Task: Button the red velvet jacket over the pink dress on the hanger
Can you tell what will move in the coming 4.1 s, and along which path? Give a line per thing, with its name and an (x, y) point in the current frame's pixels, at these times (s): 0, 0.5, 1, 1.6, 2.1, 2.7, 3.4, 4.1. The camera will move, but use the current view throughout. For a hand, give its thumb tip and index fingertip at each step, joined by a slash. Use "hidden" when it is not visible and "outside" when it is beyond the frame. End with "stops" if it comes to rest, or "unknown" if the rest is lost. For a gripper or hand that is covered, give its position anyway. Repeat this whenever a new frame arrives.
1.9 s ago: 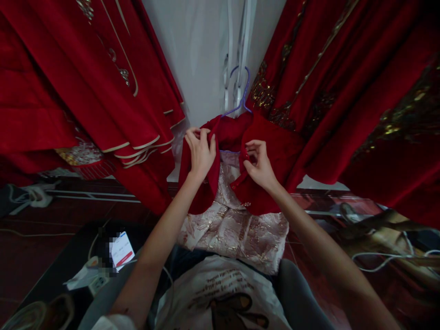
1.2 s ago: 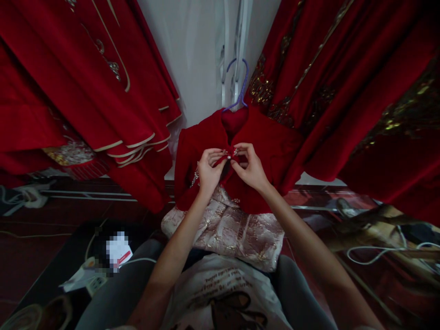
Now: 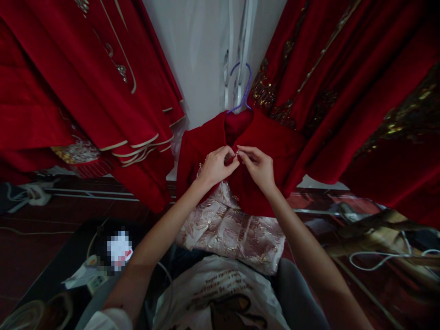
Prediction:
left hand: (236, 160)/(235, 159) (238, 159)/(236, 160) (240, 162)/(238, 163) (232, 171)/(237, 169) (219, 177)/(225, 181) (211, 175)/(204, 167) (211, 171)/(209, 164) (205, 177)/(203, 172)
right hand: (241, 154)/(238, 148) (239, 158)/(238, 148) (240, 159)/(240, 151) (243, 181)/(245, 169) (232, 188)/(234, 178) (223, 188)/(229, 180) (215, 166)/(213, 162) (223, 173)/(218, 171)

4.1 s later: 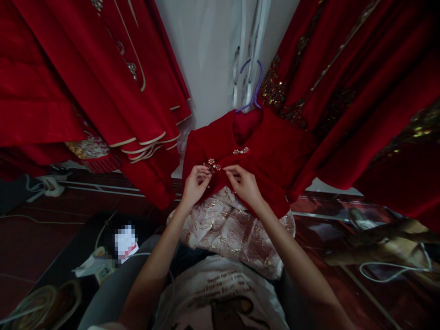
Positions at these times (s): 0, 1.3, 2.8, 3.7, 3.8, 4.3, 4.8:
left hand: (211, 176)/(209, 171) (227, 207)/(226, 194) (226, 199)/(225, 195) (224, 198)/(225, 195) stops
right hand: (229, 174)/(224, 171) (239, 200)/(235, 193) (230, 195)/(227, 192) stops

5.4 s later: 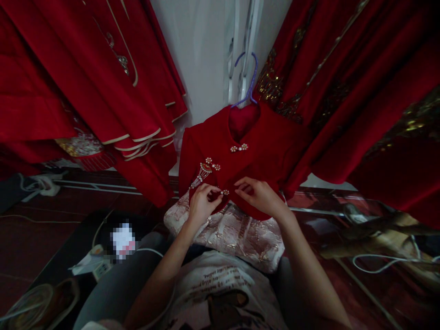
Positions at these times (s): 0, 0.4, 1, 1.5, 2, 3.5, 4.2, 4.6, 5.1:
red velvet jacket: (239, 160) (239, 161) (238, 161) (239, 160) (240, 162) (242, 163) (241, 133) (241, 133) (187, 181)
pink brocade dress: (228, 234) (228, 234) (228, 234) (228, 234) (228, 234) (228, 234) (228, 234) (228, 234) (234, 201)
left hand: (221, 196)/(220, 192) (222, 194)/(221, 193) (223, 194)/(221, 193) (225, 195)/(222, 194) (211, 169)/(214, 163) (239, 145)/(243, 145) (198, 132)/(201, 112) (189, 127)/(190, 131) (187, 121)/(195, 136)
right hand: (238, 191)/(234, 187) (228, 193)/(226, 190) (228, 194)/(226, 190) (228, 194)/(225, 191) (232, 197)/(230, 195) (255, 162)/(252, 156) (270, 137)/(285, 130) (293, 118)/(297, 134) (306, 119)/(300, 137)

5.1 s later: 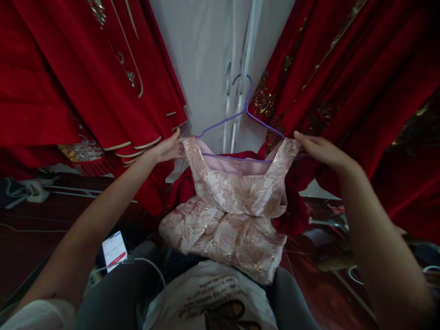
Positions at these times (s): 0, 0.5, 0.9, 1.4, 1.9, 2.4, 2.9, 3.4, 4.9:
pink brocade dress: (230, 209) (230, 210) (231, 213) (236, 219) (235, 226) (237, 221) (237, 223) (235, 220) (231, 216)
left hand: (186, 132)/(194, 145) (189, 134)/(192, 143) (181, 140)/(187, 149) (184, 158)/(190, 163) (205, 167)/(207, 168) (219, 165)/(218, 167) (218, 171)/(216, 170) (218, 169)/(215, 169) (175, 143)/(180, 148)
right hand: (295, 133)/(290, 148) (279, 144)/(274, 151) (291, 145)/(283, 147) (316, 172)/(306, 180) (306, 171)/(293, 173) (311, 174)/(309, 188) (318, 169)/(309, 180) (323, 159)/(317, 167) (289, 131)/(291, 146)

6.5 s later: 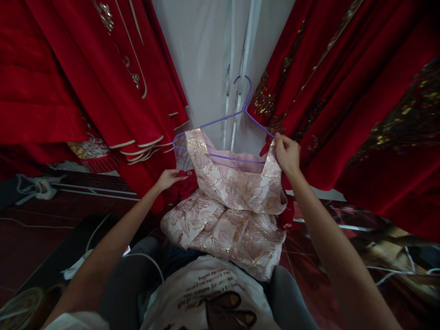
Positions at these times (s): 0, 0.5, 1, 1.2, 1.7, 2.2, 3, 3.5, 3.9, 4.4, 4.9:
red velvet jacket: (186, 185) (184, 149) (184, 148) (195, 173) (211, 159) (212, 160) (216, 157) (221, 152) (233, 143) (235, 156) (237, 157)
pink brocade dress: (230, 209) (230, 206) (230, 207) (232, 211) (238, 211) (225, 222) stops
left hand: (187, 177)/(183, 177) (180, 111)/(177, 117) (180, 123)/(176, 126) (206, 132)/(202, 136) (221, 164)/(217, 166) (214, 125)/(212, 125) (215, 132)/(206, 132) (218, 132)/(209, 133) (215, 131)/(208, 133) (215, 132)/(208, 133) (234, 175)/(230, 156)
right hand: (278, 134)/(278, 149) (281, 133)/(282, 146) (284, 132)/(286, 139) (279, 134)/(281, 141) (278, 135)/(278, 142) (252, 136)/(254, 140) (253, 140)/(255, 134) (300, 143)/(292, 132) (322, 147)/(312, 135) (249, 171)/(241, 164) (249, 176)/(254, 155)

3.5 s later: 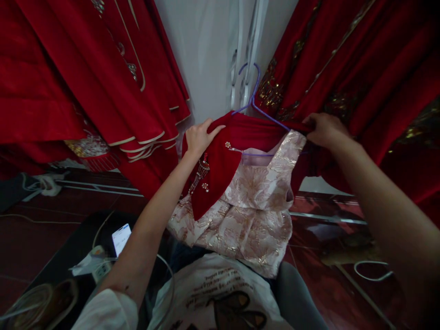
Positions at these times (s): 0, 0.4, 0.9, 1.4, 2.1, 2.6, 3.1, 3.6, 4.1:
red velvet jacket: (225, 148) (238, 139) (241, 152) (243, 153) (240, 155) (241, 157) stops
left hand: (224, 127)/(213, 128) (220, 126)/(212, 128) (221, 128)/(212, 128) (240, 173)/(236, 153) (245, 167)/(243, 164) (232, 156)/(233, 150) (233, 160)/(233, 153) stops
right hand: (311, 138)/(302, 126) (337, 142)/(325, 129) (257, 169)/(248, 162) (256, 174)/(262, 152) (250, 151)/(255, 147) (247, 152)/(252, 151) (244, 159)/(245, 155) stops

